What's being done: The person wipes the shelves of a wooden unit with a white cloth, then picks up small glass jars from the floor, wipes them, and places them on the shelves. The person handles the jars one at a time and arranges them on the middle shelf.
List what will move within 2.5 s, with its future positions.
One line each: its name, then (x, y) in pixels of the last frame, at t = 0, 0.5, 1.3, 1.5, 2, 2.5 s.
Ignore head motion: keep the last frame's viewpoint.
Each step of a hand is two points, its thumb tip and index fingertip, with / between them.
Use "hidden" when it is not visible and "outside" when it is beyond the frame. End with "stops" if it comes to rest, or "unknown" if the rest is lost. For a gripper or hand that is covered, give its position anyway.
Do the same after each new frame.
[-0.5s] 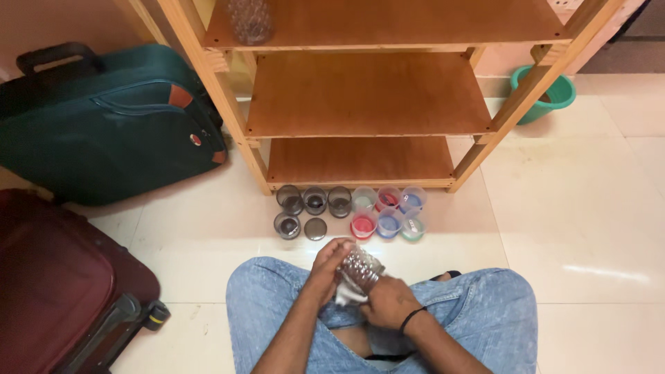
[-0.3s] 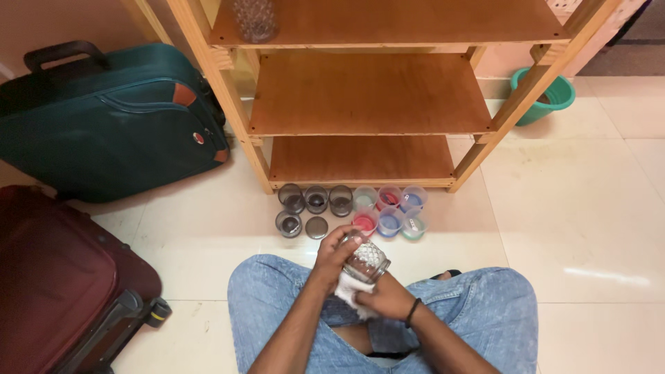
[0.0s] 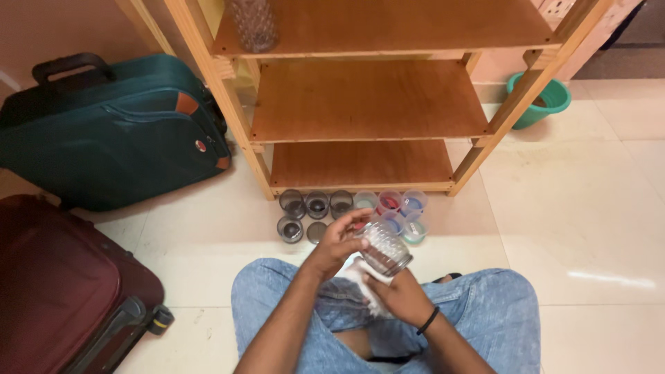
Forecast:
textured clear glass jar: (383, 248) (356, 234) (383, 226) (377, 229) (389, 224) (382, 227)
white cloth: (368, 285) (374, 245) (370, 245) (370, 248) (369, 254) (368, 262)
left hand: (366, 244)/(371, 212) (346, 212)/(356, 213) (356, 208)/(368, 201) (360, 195)/(365, 201) (357, 212)/(370, 198) (368, 217)/(378, 194)
right hand: (362, 281)/(355, 248) (379, 261)/(380, 241) (371, 256)/(366, 238) (372, 257)/(361, 236) (389, 256)/(374, 224) (373, 262)/(369, 229)

